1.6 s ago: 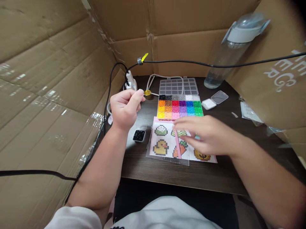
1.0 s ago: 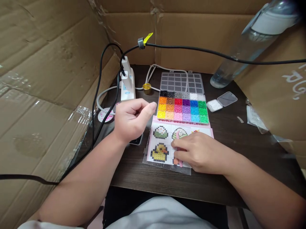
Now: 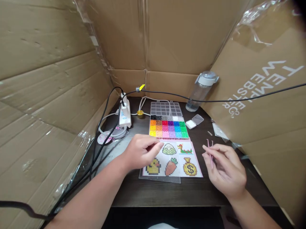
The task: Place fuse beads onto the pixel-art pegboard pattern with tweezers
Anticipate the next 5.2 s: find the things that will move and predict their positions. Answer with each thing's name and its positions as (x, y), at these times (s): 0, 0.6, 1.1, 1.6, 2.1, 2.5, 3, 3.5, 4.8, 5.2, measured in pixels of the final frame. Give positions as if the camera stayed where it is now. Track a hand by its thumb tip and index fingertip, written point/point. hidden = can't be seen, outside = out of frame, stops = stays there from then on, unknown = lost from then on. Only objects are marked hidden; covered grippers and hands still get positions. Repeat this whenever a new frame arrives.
pink tweezers: (211, 155) (221, 156) (216, 157) (190, 171) (197, 169) (210, 168) (247, 172) (246, 169) (236, 163) (233, 163)
clear square pegboard: (161, 163) (161, 161) (162, 166) (164, 168) (166, 165) (173, 165) (203, 161) (207, 158) (199, 159) (196, 160)
pixel-art pattern sheet: (172, 158) (172, 158) (172, 158) (172, 158) (172, 158) (172, 158) (172, 158) (172, 155) (165, 158) (165, 158)
left hand: (161, 144)/(158, 152) (179, 208)/(179, 172) (178, 208)/(178, 181) (157, 197)/(153, 174) unknown
right hand: (206, 157)/(206, 148) (212, 158)/(214, 151) (210, 158)/(209, 152) (186, 180)/(177, 170) (186, 177)/(183, 169) (192, 173)/(197, 168) (221, 169)/(230, 168) (227, 163)/(236, 166) (215, 161)/(222, 164) (212, 162)/(216, 164)

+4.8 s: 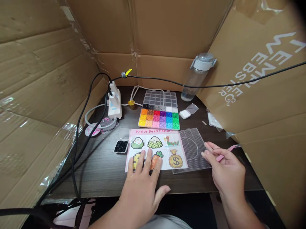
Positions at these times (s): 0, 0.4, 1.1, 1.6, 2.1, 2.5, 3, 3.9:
pink tweezers: (225, 153) (223, 153) (214, 152) (212, 149) (208, 149) (209, 150) (211, 151) (188, 118)
clear square pegboard: (189, 149) (187, 150) (184, 150) (183, 151) (183, 150) (183, 150) (184, 151) (185, 158)
left hand: (166, 184)/(161, 159) (175, 190)/(170, 159) (183, 190)/(174, 159) (183, 189)/(174, 159) (183, 188)/(174, 159) (182, 187)/(173, 158) (183, 186)/(172, 157) (152, 116)/(144, 111)
right hand: (205, 151)/(212, 153) (202, 152)/(206, 154) (203, 158)/(200, 158) (201, 159)/(198, 159) (200, 160)/(196, 160) (198, 161)/(195, 161) (200, 162)/(197, 164) (177, 133)/(177, 129)

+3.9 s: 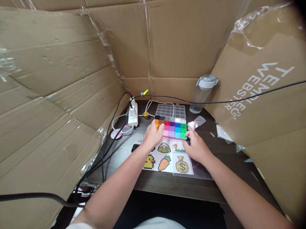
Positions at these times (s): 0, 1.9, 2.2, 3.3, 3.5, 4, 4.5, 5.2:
pink tweezers: (194, 127) (196, 129) (198, 128) (208, 129) (194, 151) (190, 163) (209, 156) (209, 129)
left hand: (162, 125)/(156, 120) (165, 130)/(160, 126) unknown
right hand: (184, 141)/(184, 137) (186, 143)/(187, 140) (187, 143)/(189, 139) (190, 145)/(194, 139) (181, 171)/(181, 158) (183, 186)/(180, 173) (197, 179)/(193, 162) (195, 133)/(197, 129)

